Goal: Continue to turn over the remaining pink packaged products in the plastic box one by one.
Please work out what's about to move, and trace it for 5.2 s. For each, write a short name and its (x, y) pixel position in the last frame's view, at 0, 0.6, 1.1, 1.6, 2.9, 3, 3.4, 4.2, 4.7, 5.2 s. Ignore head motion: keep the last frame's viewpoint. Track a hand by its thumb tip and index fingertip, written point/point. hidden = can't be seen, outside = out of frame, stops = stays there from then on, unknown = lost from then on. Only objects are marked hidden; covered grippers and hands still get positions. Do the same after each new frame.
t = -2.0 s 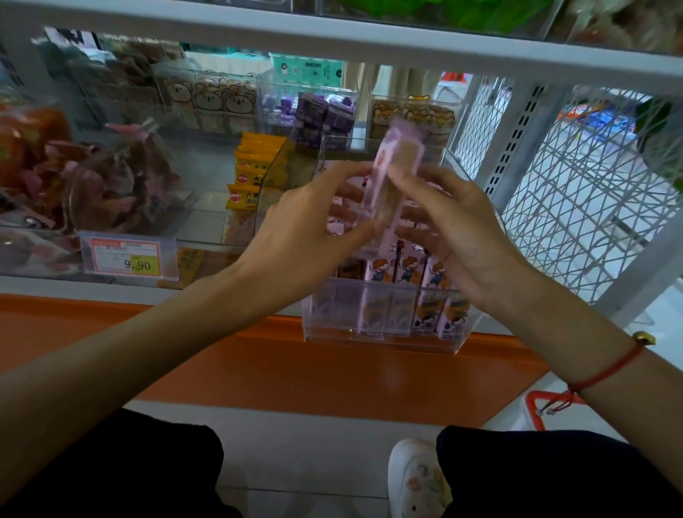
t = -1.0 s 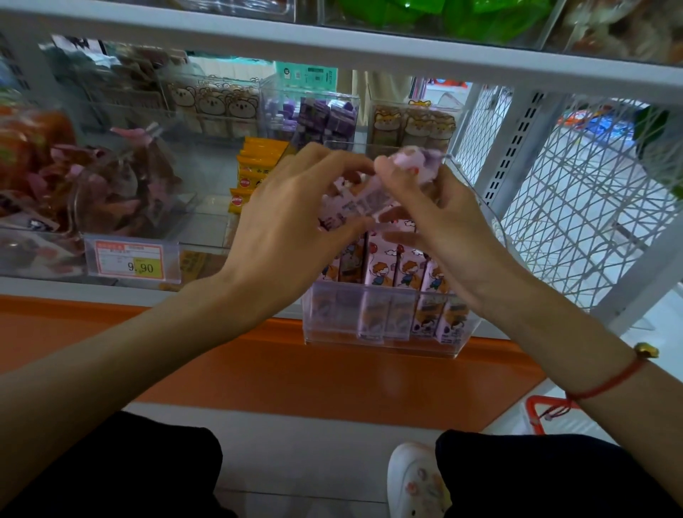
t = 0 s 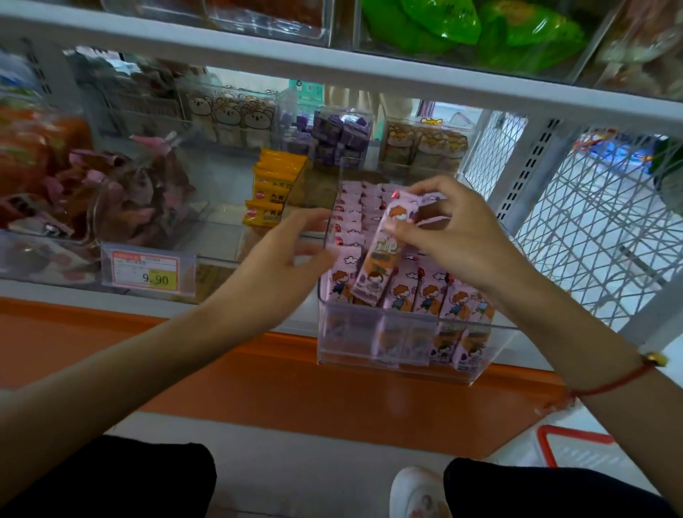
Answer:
pink cartoon snack packet: (384, 248) (365, 294) stops
pink cartoon snack packet: hidden hidden hidden hidden (398, 206) (396, 204) (408, 208) (420, 211) (416, 223) (410, 195)
left hand: (338, 246)/(334, 204) (335, 248)/(336, 207) (383, 173)/(402, 169) (386, 177)/(389, 179) (408, 248)/(396, 192) (411, 244)/(394, 187) (401, 237)/(403, 188) (423, 229)/(421, 204) (414, 243)/(411, 198) (415, 228)/(403, 195)
right hand: (382, 220)/(400, 190) (365, 268)/(369, 258) (398, 267)/(394, 231) (397, 261)/(387, 231) (403, 209)/(392, 199) (401, 205)/(397, 194) (415, 208)/(415, 189) (429, 196)/(421, 179) (431, 191)/(412, 198) (418, 227)/(416, 180)

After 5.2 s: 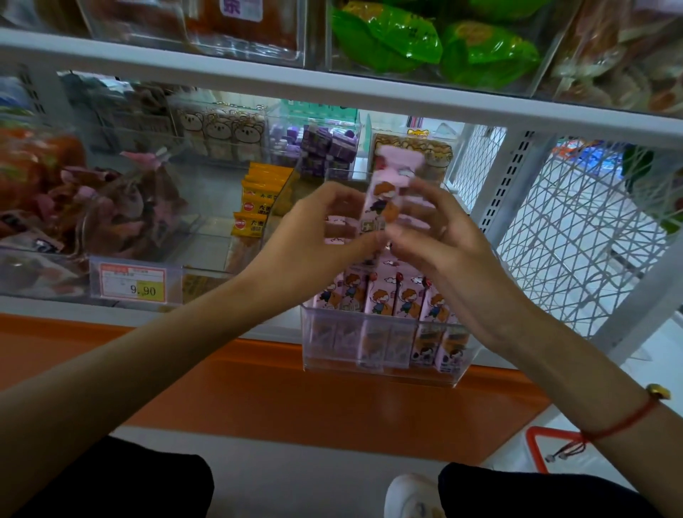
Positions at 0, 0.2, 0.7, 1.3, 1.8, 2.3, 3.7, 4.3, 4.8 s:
pink cartoon snack packet: (383, 203) (363, 194) (322, 157) (368, 154) (378, 189) hidden hidden hidden hidden
pink cartoon snack packet: hidden hidden hidden hidden hidden hidden (397, 176) (388, 242) (393, 228)
left hand: (389, 234)/(378, 202) (378, 214)/(362, 196) (323, 141)/(321, 126) (369, 162)/(371, 136) (381, 189)/(375, 175) (338, 209)/(322, 187) (313, 201)/(313, 190) (396, 271)/(383, 226) (400, 264)/(390, 198)
right hand: (389, 232)/(389, 189) (383, 234)/(380, 200) (395, 233)/(386, 205) (369, 202)/(369, 198) (372, 220)/(372, 201) (468, 247)/(472, 198) (422, 139)/(424, 145) (425, 208)/(416, 211) (393, 215)/(418, 195)

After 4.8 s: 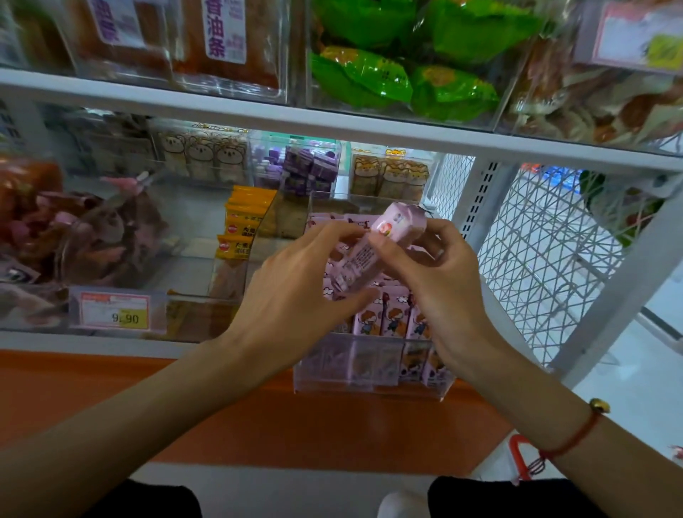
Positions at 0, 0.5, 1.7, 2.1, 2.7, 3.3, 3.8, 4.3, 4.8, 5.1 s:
pink cartoon snack packet: (374, 251) (365, 260) (351, 225) (346, 217) (344, 201) (358, 225) hidden hidden hidden hidden
pink cartoon snack packet: hidden hidden hidden hidden hidden hidden hidden (339, 189) (359, 255) (361, 249)
left hand: (381, 286)/(370, 223) (368, 260)/(376, 257) (334, 235)/(326, 203) (334, 226)/(325, 214) (353, 208)/(345, 185) (360, 225)/(362, 223) (360, 225)/(356, 219) (317, 158)/(317, 153) (339, 237)/(338, 206) (377, 277)/(362, 228)
right hand: (373, 240)/(395, 219) (377, 239)/(366, 234) (389, 246)/(381, 218) (391, 228)/(384, 218) (357, 277)/(351, 251) (369, 274)/(367, 252) (368, 277)/(367, 252) (372, 257)/(369, 228) (367, 244)/(356, 235) (367, 244)/(363, 236)

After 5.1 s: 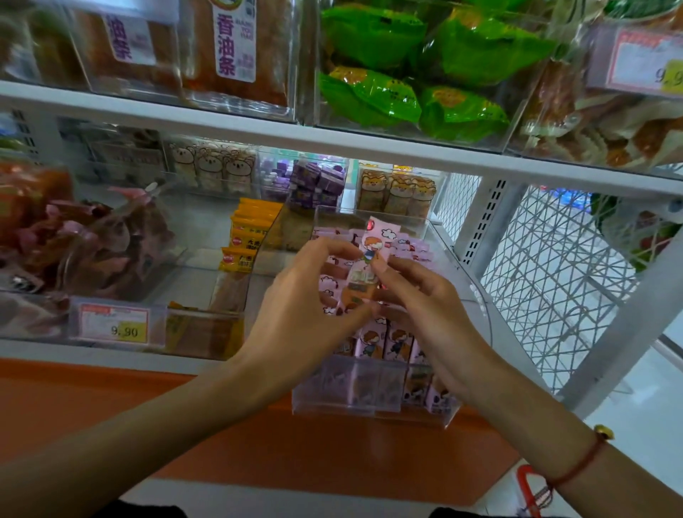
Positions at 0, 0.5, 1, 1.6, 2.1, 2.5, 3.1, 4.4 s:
pink cartoon snack packet: (365, 269) (372, 274) (381, 273) (368, 257) (385, 249) (377, 266) (328, 212) hidden
left hand: (381, 299)/(367, 248) (383, 302)/(381, 241) (375, 272)/(381, 257) (359, 272)/(362, 231) (389, 276)/(389, 248) (381, 280)/(375, 239) (332, 226)/(319, 195) (377, 257)/(371, 253)
right hand: (372, 265)/(367, 255) (378, 263)/(381, 250) (390, 255)/(390, 236) (362, 283)/(379, 233) (394, 259)/(396, 224) (387, 254)/(383, 223) (376, 287)/(388, 241) (370, 335)/(358, 296)

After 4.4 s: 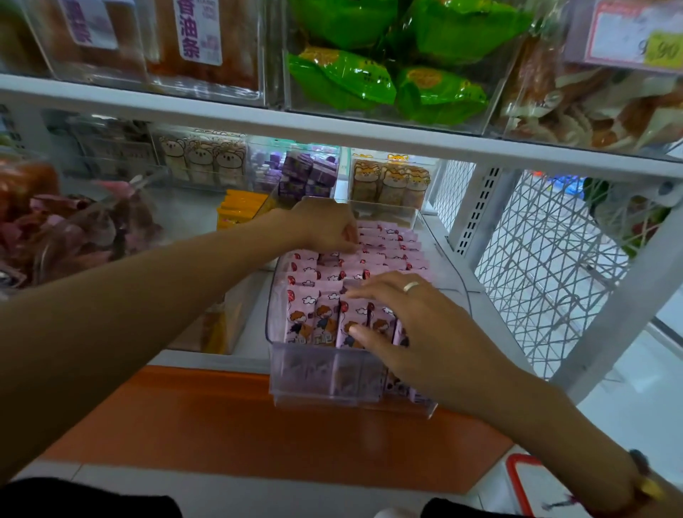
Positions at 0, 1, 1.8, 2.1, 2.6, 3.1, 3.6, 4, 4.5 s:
pink cartoon snack packet: hidden (313, 253) (350, 238) (351, 263) (355, 273) (337, 254) (315, 224) (320, 237) (300, 204)
left hand: (362, 247)/(357, 243) (288, 193)/(294, 196) (349, 270)/(341, 228) (357, 291)/(348, 233) (350, 262)/(364, 266) (328, 279)/(334, 233) (330, 246)/(318, 226) (310, 230)/(300, 195) (282, 205)/(277, 185)
right hand: (346, 325)/(336, 285) (355, 280)/(350, 252) (358, 246)/(345, 242) (353, 255)/(371, 238) (363, 245)/(366, 236) (332, 284)/(352, 240) (329, 270)/(342, 229) (351, 271)/(341, 240) (375, 231)/(387, 212)

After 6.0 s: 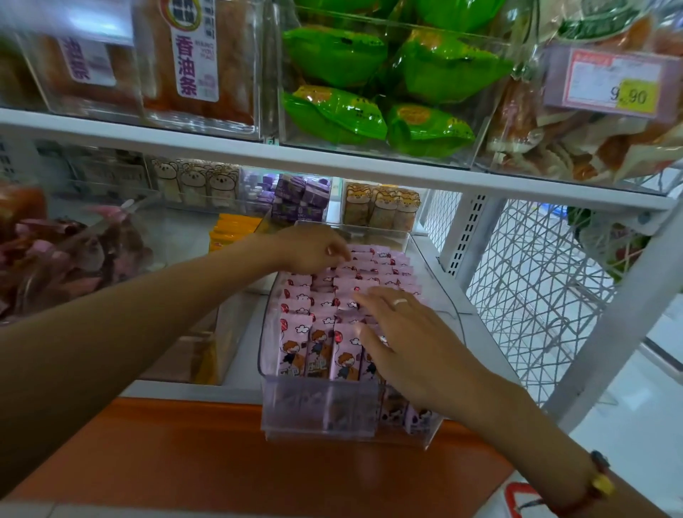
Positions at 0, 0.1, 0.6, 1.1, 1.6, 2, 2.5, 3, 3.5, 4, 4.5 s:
pink cartoon snack packet: hidden hidden (335, 257) (304, 265) (354, 266) (358, 276) (354, 285) (343, 268) (331, 247) (344, 248) (312, 228)
left hand: (348, 257)/(352, 258) (354, 265)/(354, 264) (334, 220)/(332, 219) (284, 214)/(284, 213) (353, 305)/(343, 257) (352, 299)/(350, 258) (350, 283)/(359, 276) (345, 283)/(349, 242) (326, 245)/(310, 229) (331, 258)/(313, 226) (310, 229)/(302, 200)
right hand: (354, 319)/(345, 283) (344, 314)/(341, 275) (332, 316)/(338, 289) (341, 266)/(341, 248) (352, 268)/(344, 270) (374, 267)/(358, 259) (364, 267)/(359, 259) (341, 288)/(359, 248) (337, 292)/(350, 245) (380, 270)/(380, 241) (369, 271)/(374, 248)

